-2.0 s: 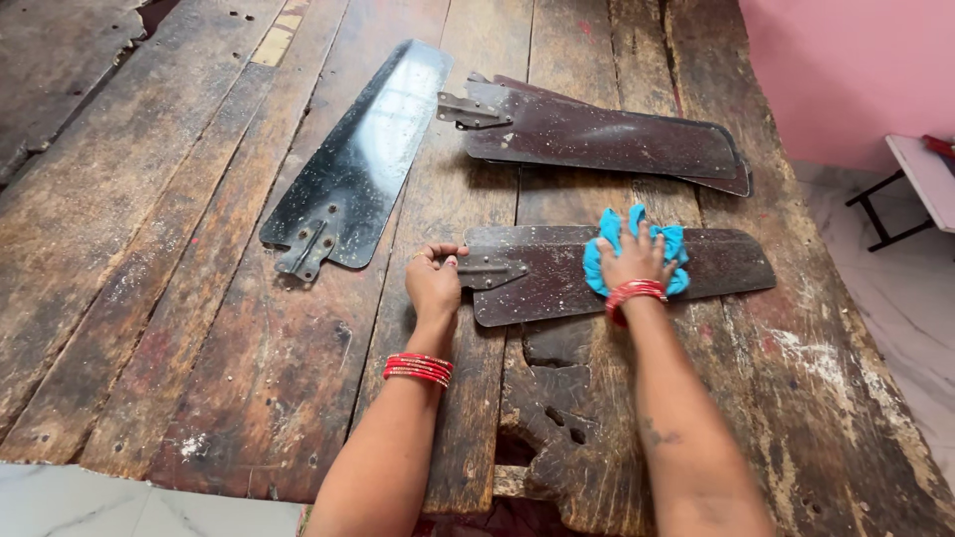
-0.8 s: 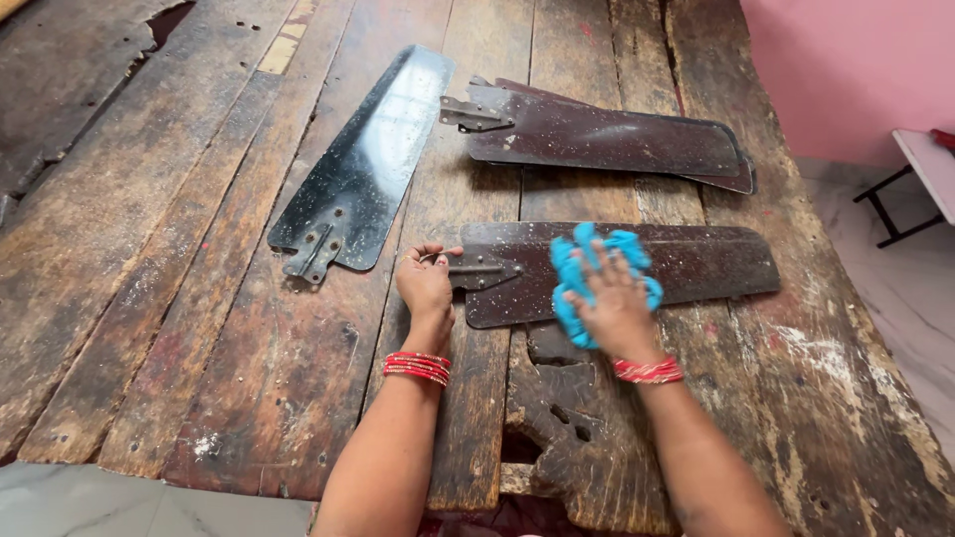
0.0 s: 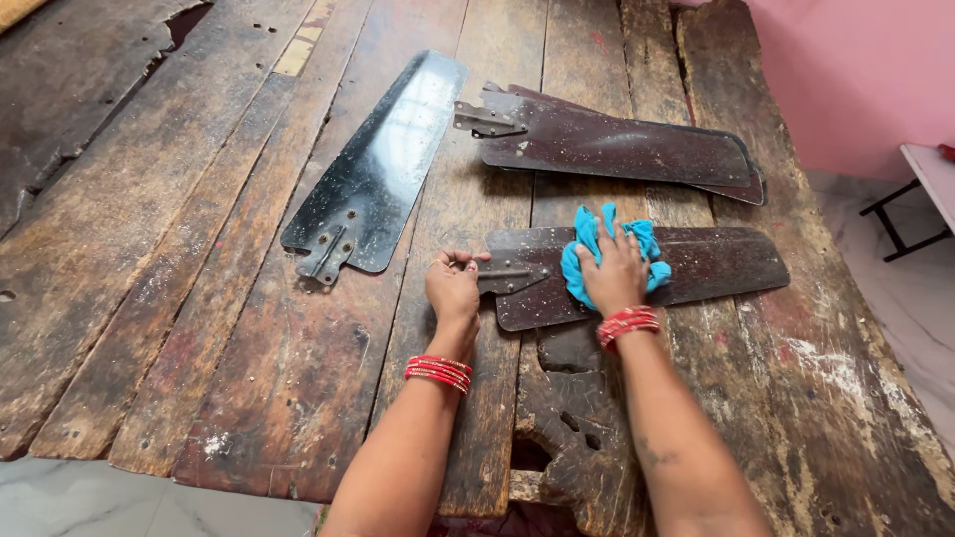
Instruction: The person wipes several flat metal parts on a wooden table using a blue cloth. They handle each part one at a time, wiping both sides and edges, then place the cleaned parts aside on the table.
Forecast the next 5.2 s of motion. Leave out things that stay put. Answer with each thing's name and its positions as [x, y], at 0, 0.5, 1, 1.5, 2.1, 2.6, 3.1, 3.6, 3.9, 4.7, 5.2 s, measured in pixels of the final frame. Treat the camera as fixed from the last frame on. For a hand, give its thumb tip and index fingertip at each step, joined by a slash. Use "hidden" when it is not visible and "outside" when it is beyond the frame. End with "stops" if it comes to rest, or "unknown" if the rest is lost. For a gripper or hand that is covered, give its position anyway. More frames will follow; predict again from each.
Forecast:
blue cloth: [612, 254] [580, 227] [712, 281] [575, 299] [615, 274] [707, 277] [573, 306] [627, 283] [686, 273] [637, 272] [862, 268]
dark brown metal fan blade: [630, 273] [642, 269] [639, 281] [646, 288] [658, 289] [656, 287] [659, 286] [661, 279] [648, 278] [647, 286] [679, 273]
left hand: [475, 261]/[468, 255] [483, 257]/[469, 257] [476, 264]/[469, 259] [470, 279]/[480, 272] [541, 301]/[523, 267] [558, 372]/[509, 265] [544, 350]/[522, 298] [560, 356]/[535, 277] [558, 325]/[512, 269] [528, 310]/[504, 288] [552, 306]/[543, 276]
right hand: [579, 247]/[600, 220] [552, 224]/[567, 196] [695, 283]/[715, 250] [552, 311]/[550, 274] [603, 275]/[580, 245] [681, 277]/[693, 254] [569, 317]/[553, 287] [647, 292]/[650, 270] [736, 265]/[741, 264] [601, 268]/[614, 240] [882, 267]/[948, 240]

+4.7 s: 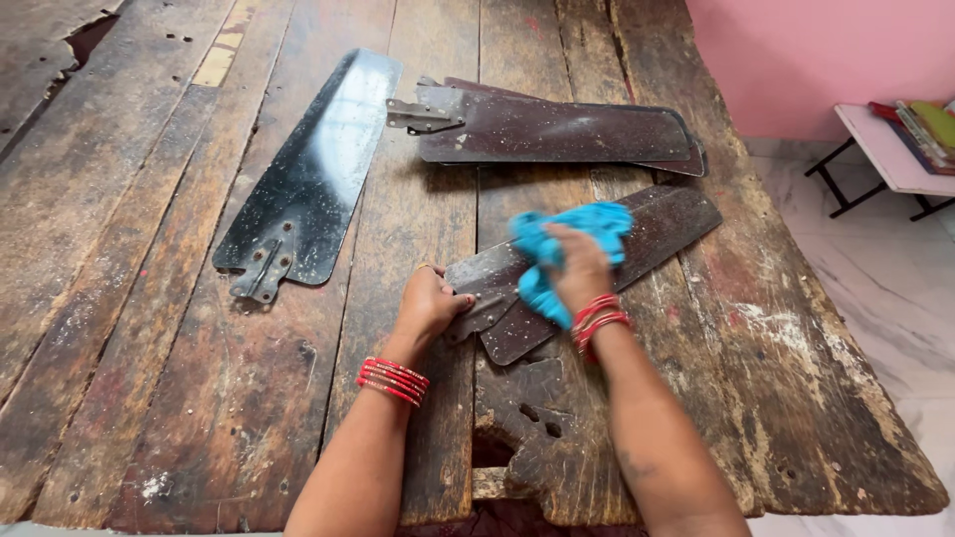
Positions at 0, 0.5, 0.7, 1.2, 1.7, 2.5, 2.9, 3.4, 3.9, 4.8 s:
blue cloth: [569, 251] [770, 224] [781, 217] [570, 245] [507, 283] [544, 275] [544, 275] [650, 254] [507, 294] [687, 270]
dark brown metal fan blade: [582, 264] [600, 248] [597, 264] [607, 280] [608, 275] [599, 275] [590, 277] [588, 283] [568, 298] [550, 304]
left hand: [470, 301]/[444, 282] [483, 295]/[469, 266] [488, 294]/[508, 300] [474, 347]/[489, 339] [488, 330]/[472, 276] [487, 328]/[439, 263] [475, 295]/[435, 260] [462, 278]/[436, 277] [401, 263]/[399, 269] [405, 253]/[390, 269]
right hand: [533, 251]/[544, 222] [787, 221]/[839, 189] [795, 207]/[852, 181] [579, 221]/[603, 177] [520, 300]/[505, 248] [535, 296]/[535, 257] [522, 301]/[534, 256] [625, 260]/[642, 230] [499, 319]/[499, 275] [660, 283]/[680, 249]

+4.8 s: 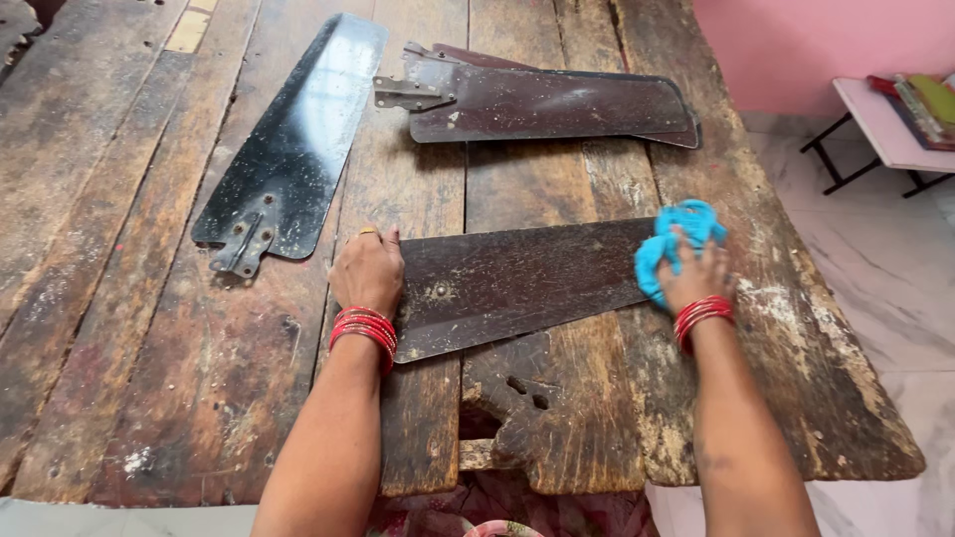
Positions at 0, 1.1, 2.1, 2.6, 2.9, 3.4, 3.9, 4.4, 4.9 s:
blue cloth: [677, 246] [493, 262] [564, 249] [674, 217] [436, 233] [634, 221] [729, 235] [567, 214] [334, 319]
dark brown metal fan blade: [540, 280] [549, 280] [542, 271] [540, 265] [563, 259] [551, 267] [546, 259] [308, 98] [279, 133]
left hand: [391, 227]/[376, 244] [418, 226]/[391, 244] [414, 232]/[385, 247] [415, 225]/[388, 237] [413, 230]/[398, 236] [425, 228]/[399, 241] [415, 227]/[389, 238] [200, 204]/[219, 234] [165, 209]/[177, 222]
right hand: [651, 259]/[671, 225] [483, 292]/[486, 239] [549, 274]/[555, 221] [677, 233]/[682, 194] [445, 252]/[419, 208] [657, 217]/[633, 194] [727, 226]/[752, 206] [567, 214]/[578, 202] [335, 362]/[299, 324]

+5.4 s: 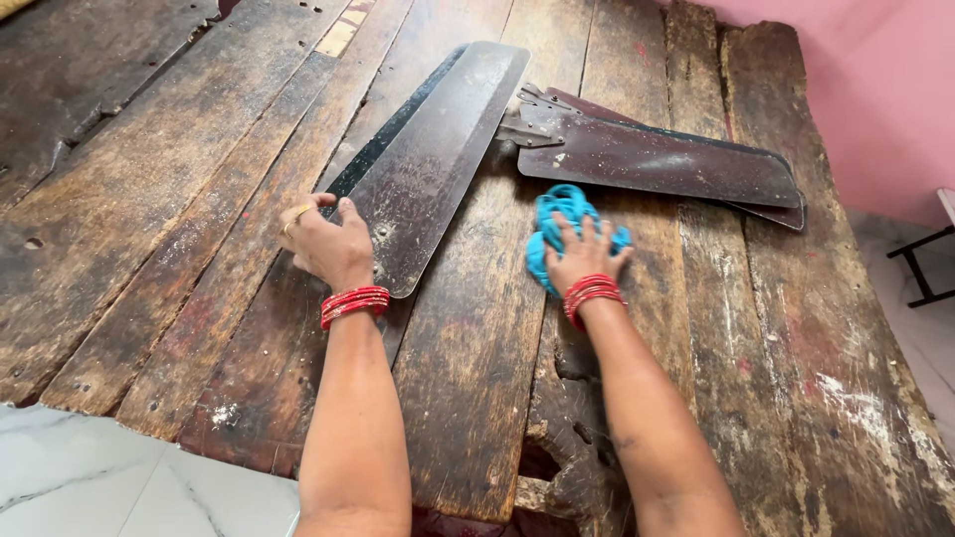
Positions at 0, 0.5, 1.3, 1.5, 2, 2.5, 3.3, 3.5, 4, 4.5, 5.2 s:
blue cloth: [570, 233] [685, 275] [572, 260] [668, 250] [799, 277] [583, 242] [504, 199] [502, 185] [514, 294] [586, 329] [646, 274]
dark brown metal fan blade: [433, 161] [402, 173] stops
maroon metal fan blade: [654, 158] [654, 158] [654, 158] [654, 158] [654, 158] [654, 158] [654, 158] [654, 158] [630, 218] [628, 252] [657, 326]
left hand: [347, 207]/[329, 204] [469, 240]/[475, 235] [555, 292]/[561, 259] [587, 350]/[599, 317] [582, 347]/[596, 315] [575, 307]/[584, 277] [525, 249]/[514, 221] [511, 239]/[500, 214] [452, 215]/[460, 221] [480, 250]/[481, 242] [488, 263]/[493, 262]
right hand: [545, 246]/[559, 210] [674, 277]/[697, 254] [549, 304]/[542, 261] [648, 280]/[656, 247] [777, 300]/[806, 269] [625, 217]/[591, 211] [524, 168]/[507, 170] [527, 161]/[513, 158] [540, 265]/[517, 255] [630, 306]/[599, 287] [621, 299]/[634, 268]

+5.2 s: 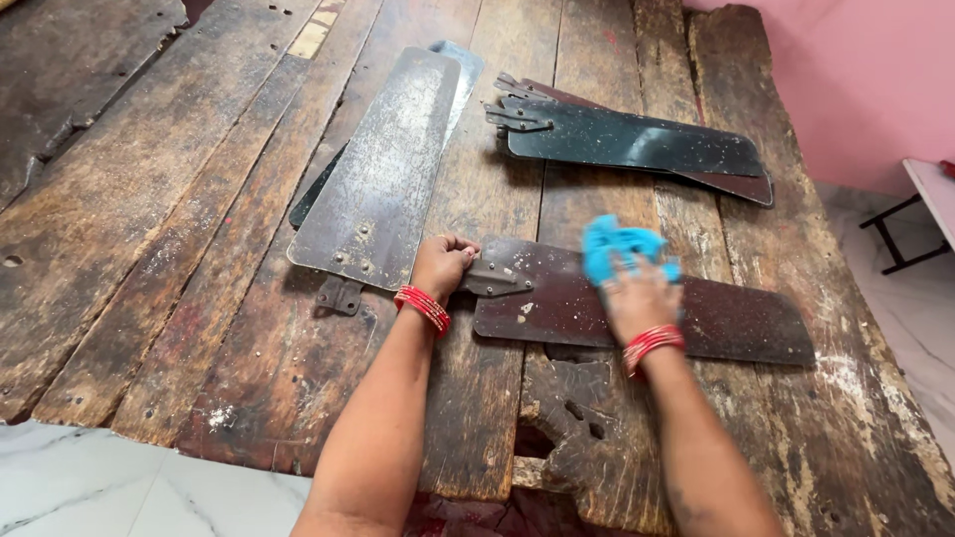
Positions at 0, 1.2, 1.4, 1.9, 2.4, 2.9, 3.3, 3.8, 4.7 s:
blue cloth: [624, 254] [638, 271] [534, 283] [708, 285] [585, 268] [564, 282] [548, 290] [575, 280] [596, 282]
maroon metal fan blade: [639, 309] [618, 303] [624, 301] [625, 308] [626, 309] [631, 307] [626, 309] [607, 308] [592, 313]
left hand: [473, 251]/[477, 250] [465, 246]/[455, 248] [484, 265]/[481, 246] [509, 273]/[497, 254] [502, 274]/[485, 249] [500, 263]/[489, 247] [489, 245]/[477, 248] [484, 249]/[465, 252] [571, 351]/[567, 262]
right hand: [602, 278]/[613, 249] [612, 285]/[621, 257] [517, 321]/[511, 296] [671, 282]/[686, 263] [569, 283]/[567, 264] [556, 309]/[545, 290] [537, 320]/[540, 309] [544, 310]/[543, 282] [581, 305]/[587, 287]

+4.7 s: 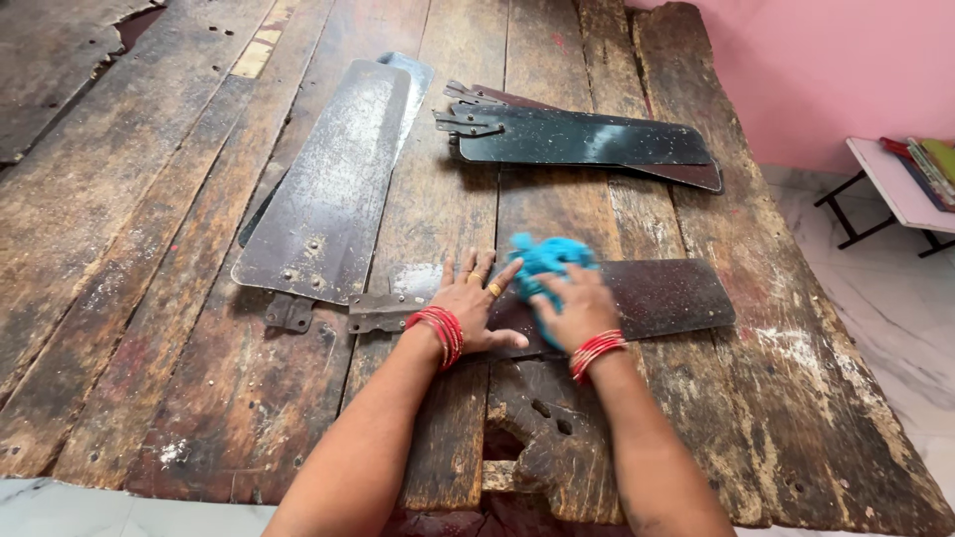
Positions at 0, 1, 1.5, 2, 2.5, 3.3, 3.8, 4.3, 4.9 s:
blue cloth: [551, 274] [663, 266] [687, 273] [644, 274] [641, 277] [578, 255] [529, 261] [613, 255] [636, 230]
maroon metal fan blade: [555, 306] [559, 306] [564, 307] [558, 302] [557, 304] [545, 299] [547, 291] [537, 298] [565, 249]
left hand: [526, 347]/[518, 257] [528, 367]/[521, 277] [544, 364]/[531, 279] [550, 356]/[548, 288] [559, 352]/[551, 286] [546, 345]/[545, 260] [488, 304]/[464, 238] [469, 303]/[411, 249] [480, 259]/[451, 248]
right hand: [538, 299]/[543, 281] [627, 279]/[639, 254] [659, 282]/[670, 256] [620, 307]/[627, 275] [611, 302]/[622, 269] [545, 281]/[551, 241] [504, 301]/[508, 263] [576, 274]/[592, 244] [617, 272]/[617, 233]

